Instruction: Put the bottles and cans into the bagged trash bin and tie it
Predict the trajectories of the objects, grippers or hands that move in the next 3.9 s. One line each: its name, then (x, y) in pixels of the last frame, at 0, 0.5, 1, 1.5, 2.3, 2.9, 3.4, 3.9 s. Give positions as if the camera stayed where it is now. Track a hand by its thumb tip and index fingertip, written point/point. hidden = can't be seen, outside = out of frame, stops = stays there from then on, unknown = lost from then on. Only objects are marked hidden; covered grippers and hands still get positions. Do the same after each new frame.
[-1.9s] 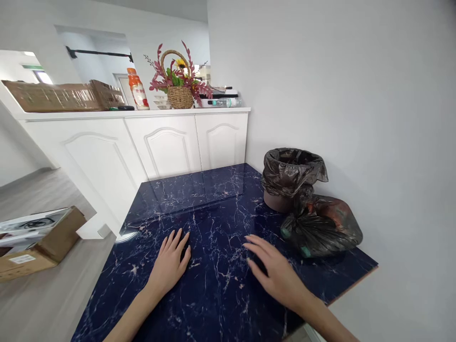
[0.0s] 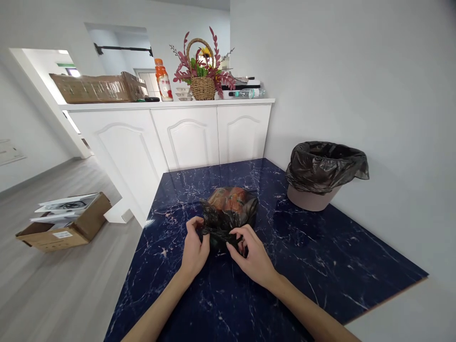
black plastic bag: (228, 217) (223, 222) (219, 222) (222, 223) (223, 241) (218, 240) (224, 237) (228, 238)
right hand: (230, 245)/(228, 238) (240, 227)/(242, 232) (243, 228)/(243, 228) (238, 232)/(241, 239) (228, 264)/(234, 254) (238, 236)/(238, 240) (237, 235)/(249, 229) (239, 234)/(250, 222)

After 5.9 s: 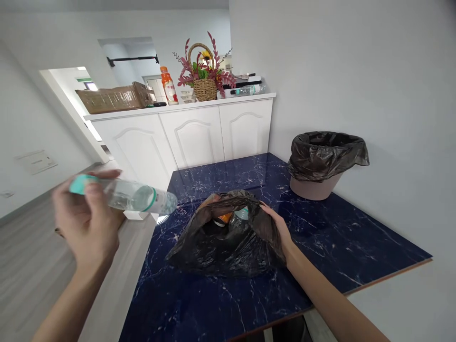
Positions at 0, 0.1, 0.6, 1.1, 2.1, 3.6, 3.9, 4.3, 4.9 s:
clear bottle with teal cap: hidden (146, 209) (155, 216) stops
clear bottle with teal cap: hidden hidden hidden hidden (233, 223) (136, 241) (141, 240) stops
right hand: (261, 207)/(258, 200) (258, 208)/(255, 201) (257, 210)/(253, 203) (257, 210)/(253, 203) (261, 209)/(256, 202) (262, 209)/(259, 206) (262, 209)/(260, 207) (261, 210)/(261, 209) (264, 207)/(259, 201)

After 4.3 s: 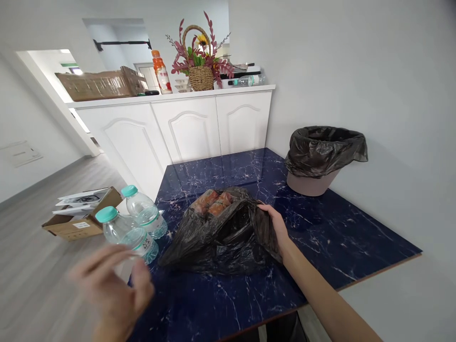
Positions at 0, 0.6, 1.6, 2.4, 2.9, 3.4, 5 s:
black plastic bag: (222, 235) (230, 230) (235, 224) (228, 229) (229, 229) (232, 220) hidden
orange soda can: (220, 203) (216, 205) (216, 247) (124, 283) (131, 297) stops
orange soda can: (204, 201) hidden hidden hidden hidden hidden (171, 241)
left hand: (144, 254)/(142, 244) (214, 214)/(209, 206) (201, 254)/(194, 229) (132, 279)/(107, 265) (210, 253)/(217, 237) (209, 203)/(203, 195) (172, 251)/(169, 231)
right hand: (258, 206)/(257, 206) (261, 204)/(256, 197) (266, 202)/(262, 198) (265, 205)/(261, 203) (262, 204)/(258, 199) (257, 202)/(254, 193) unknown

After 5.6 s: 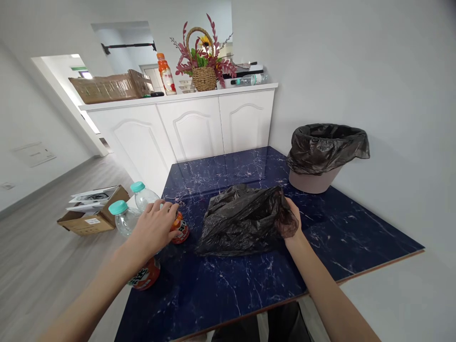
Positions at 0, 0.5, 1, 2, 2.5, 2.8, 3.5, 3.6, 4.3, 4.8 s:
black plastic bag: (246, 221) (257, 228) (289, 252) (298, 250) (285, 246) (297, 241) (259, 239) (258, 239) (258, 259) (284, 242)
left hand: (177, 226)/(181, 209) (209, 241)/(215, 224) (237, 252)/(240, 245) (250, 237)/(257, 224) (228, 282)/(233, 239) (227, 260)/(230, 261) (217, 258)/(216, 243) (215, 261)/(211, 251) unknown
right hand: (281, 194)/(276, 196) (293, 230)/(295, 201) (344, 227)/(337, 221) outside/(279, 284) (383, 284)/(356, 268) (381, 237)/(364, 233) (270, 235)/(263, 216) (277, 225)/(271, 210) (260, 256)/(253, 228) (281, 228)/(276, 218)

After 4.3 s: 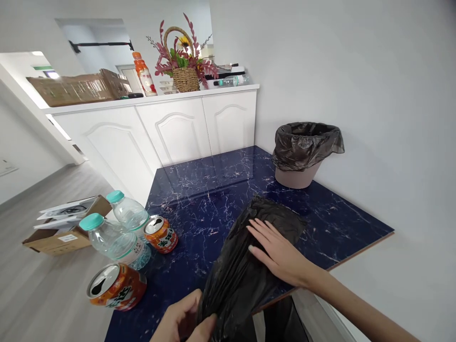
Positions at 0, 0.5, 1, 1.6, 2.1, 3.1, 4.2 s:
black plastic bag: (249, 261) (275, 243) (272, 229) (267, 249) (263, 248) (256, 247) (313, 208)
right hand: (252, 257)/(243, 230) (270, 228)/(265, 218) (268, 252)/(264, 227) (285, 284)/(265, 258) (284, 245)/(278, 224) (227, 289)/(232, 253) (302, 217)/(302, 208)

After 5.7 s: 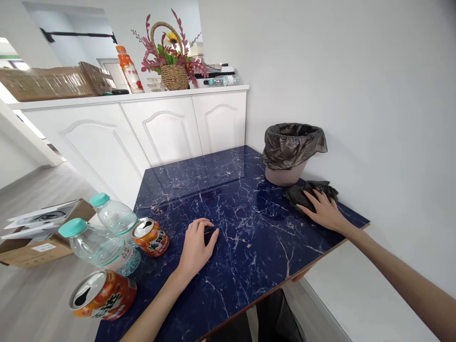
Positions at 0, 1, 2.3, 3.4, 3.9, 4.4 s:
left hand: (216, 230)/(214, 227) (219, 233)/(217, 243) (220, 240)/(219, 244) stops
right hand: (300, 205)/(304, 192) (251, 232)/(246, 217) (253, 232)/(247, 220) stops

